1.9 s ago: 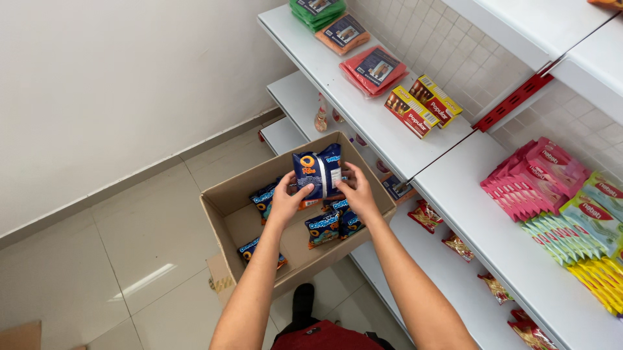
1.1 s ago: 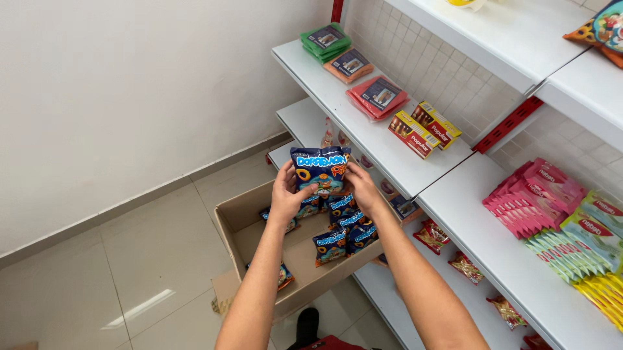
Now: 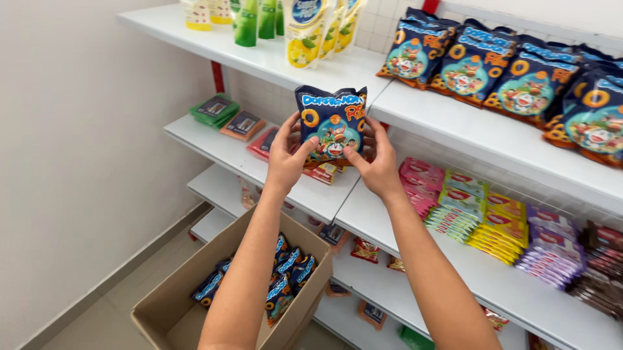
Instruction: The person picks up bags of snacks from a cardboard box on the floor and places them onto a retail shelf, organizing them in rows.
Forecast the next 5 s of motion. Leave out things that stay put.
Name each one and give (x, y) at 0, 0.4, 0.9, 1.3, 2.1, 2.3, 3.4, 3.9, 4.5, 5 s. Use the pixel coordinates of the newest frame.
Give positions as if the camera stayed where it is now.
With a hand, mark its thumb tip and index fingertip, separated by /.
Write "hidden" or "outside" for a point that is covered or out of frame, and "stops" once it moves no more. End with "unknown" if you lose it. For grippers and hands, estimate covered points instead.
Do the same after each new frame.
blue Doraemon snack bag: (332, 126) (449, 101) (517, 94) (532, 89) (530, 89) (532, 88) (451, 86) hidden hidden hidden
left hand: (317, 138)/(300, 111) (433, 122)/(416, 79) (501, 110)/(490, 71) (511, 101)/(498, 69) (506, 99)/(501, 77) (507, 98)/(501, 76) (308, 195)/(309, 190) (216, 295)/(209, 293) (205, 299)/(192, 300) (213, 287)/(199, 288)
right hand: (343, 148)/(365, 116) (455, 124)/(495, 99) (537, 142)/(546, 133) (541, 145)/(541, 144) (543, 144)/(539, 144) (542, 143)/(539, 143) (326, 213)/(325, 210) (272, 277)/(272, 278) (266, 281)/(264, 282) (254, 275)/(253, 263)

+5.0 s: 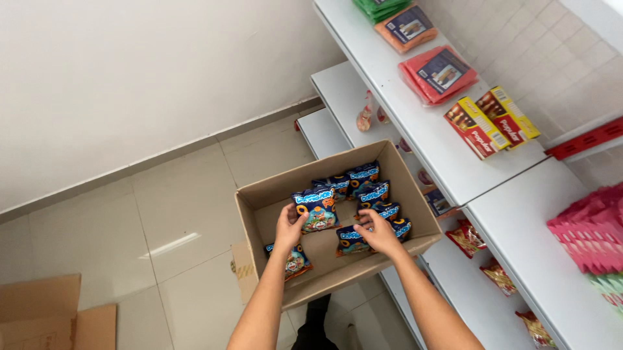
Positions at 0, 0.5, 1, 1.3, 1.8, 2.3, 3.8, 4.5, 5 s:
blue Doraemon snack bag: (315, 209) (365, 200) (371, 197) (370, 200) (367, 202) (365, 200) (349, 163) outside outside
left hand: (311, 213)/(299, 204) (364, 217)/(356, 185) (368, 206)/(362, 184) (364, 203)/(360, 184) (359, 219)/(356, 190) (357, 200)/(349, 183) (360, 178)/(343, 156) (576, 128)/(566, 54) outside
right hand: (356, 227)/(360, 213) (371, 216)/(381, 188) (382, 199)/(385, 189) (382, 200)/(385, 190) (376, 215)/(384, 189) (361, 208)/(380, 182) (362, 187)/(369, 166) (611, 149)/outside outside

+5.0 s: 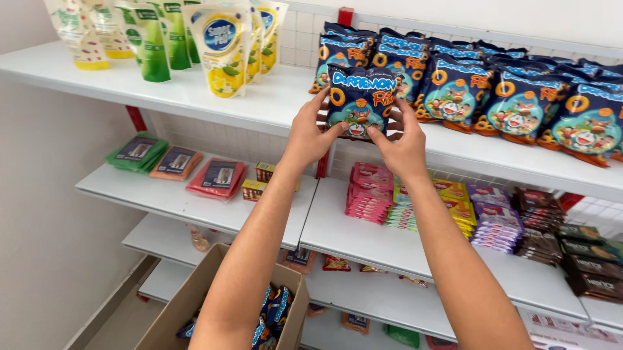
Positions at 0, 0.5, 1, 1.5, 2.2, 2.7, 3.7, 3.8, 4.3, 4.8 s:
blue Doraemon snack bag: (359, 103) (393, 82) (395, 76) (397, 78) (386, 85) hidden hidden hidden hidden hidden
blue Doraemon snack bag: hidden hidden hidden hidden (191, 316) (191, 316) (191, 324) (186, 327) (196, 306) (207, 287)
left hand: (346, 124)/(328, 87) (378, 97)/(364, 70) (381, 100)/(372, 70) (376, 101)/(379, 85) (338, 124)/(342, 116) (213, 289)/(214, 285) (189, 337)/(181, 345) (185, 336)/(180, 342) (191, 311)/(187, 312) (212, 297)/(197, 284)
right hand: (368, 130)/(395, 100) (417, 138)/(417, 133) (414, 136)/(414, 135) (412, 137)/(411, 137) (376, 160)/(375, 159) (256, 278)/(251, 277) (243, 323)/(240, 324) (242, 320)/(238, 321) (212, 302)/(212, 275) (223, 288)/(218, 265)

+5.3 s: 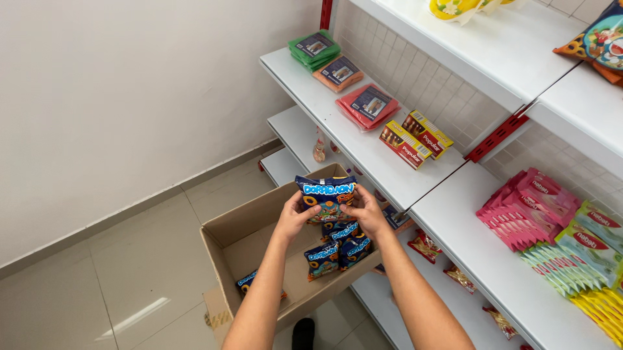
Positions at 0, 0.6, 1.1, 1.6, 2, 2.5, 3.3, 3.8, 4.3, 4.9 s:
blue Doraemon snack bag: (327, 198) (327, 197) (326, 201) (322, 200) (312, 192) (318, 189) (314, 188) (312, 189) (309, 189) (387, 136)
left hand: (325, 208)/(318, 191) (321, 208)/(315, 187) (316, 195)/(318, 196) (313, 195)/(315, 194) (312, 194)/(301, 187) (310, 199)/(301, 182) (315, 208)/(287, 180) (313, 212)/(283, 181) (313, 201)/(296, 188) (383, 156)/(374, 118)
right hand: (336, 208)/(342, 187) (337, 201)/(342, 184) (333, 195)/(336, 196) (331, 195)/(333, 194) (327, 200)/(340, 183) (338, 192)/(324, 199) (327, 204)/(328, 186) (323, 205)/(324, 189) (308, 214)/(321, 195) (403, 161)/(435, 124)

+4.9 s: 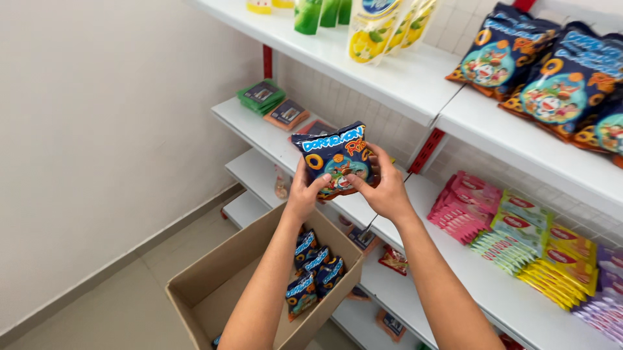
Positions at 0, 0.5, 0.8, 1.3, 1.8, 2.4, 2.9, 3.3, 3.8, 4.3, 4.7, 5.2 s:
blue Doraemon snack bag: (334, 160) (461, 100) (481, 64) (482, 65) (484, 66) (478, 73) stops
blue Doraemon snack bag: hidden hidden hidden hidden hidden hidden hidden (285, 225) (284, 233) (261, 236) (259, 227) (281, 226)
left hand: (332, 176)/(319, 145) (453, 113)/(434, 77) (477, 73)/(460, 41) (473, 66)/(459, 37) (473, 70)/(463, 46) (449, 66)/(446, 61) (303, 214)/(302, 210) (252, 285)/(253, 282) (255, 291)/(258, 290) (264, 250)/(239, 235) (262, 230)/(254, 227) (281, 238)/(272, 222)
right hand: (348, 176)/(367, 143) (480, 127)/(513, 107) (526, 141)/(528, 144) (521, 139)/(522, 141) (520, 139)/(521, 140) (517, 141)/(517, 138) (324, 239)/(320, 237) (303, 253)/(300, 249) (292, 234)/(285, 221) (268, 240)/(266, 228) (273, 229)/(281, 209) (292, 240)/(295, 212)

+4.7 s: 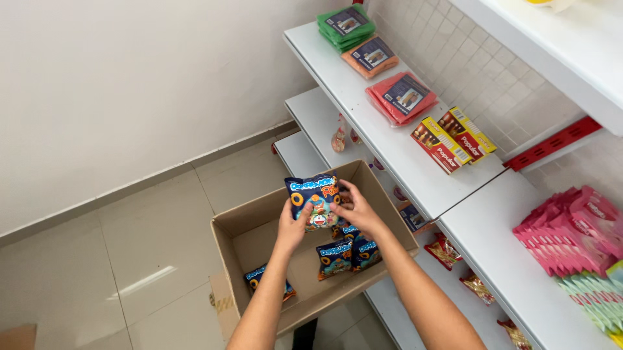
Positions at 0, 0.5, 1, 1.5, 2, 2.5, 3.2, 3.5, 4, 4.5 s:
blue Doraemon snack bag: (314, 200) (342, 212) (370, 205) (376, 196) (383, 195) (356, 185) (396, 158) (533, 121) outside outside
left hand: (316, 203)/(307, 195) (338, 222)/(330, 200) (354, 209)/(341, 183) (369, 213)/(347, 176) (376, 213)/(352, 172) (372, 197)/(346, 171) (386, 176)/(358, 131) (501, 147)/(479, 80) outside outside
right hand: (328, 205)/(342, 181) (349, 227)/(360, 195) (386, 218)/(377, 197) (378, 221)/(383, 190) (382, 216)/(391, 188) (368, 217)/(370, 199) (406, 180)/(437, 145) (525, 158)/(585, 118) outside outside

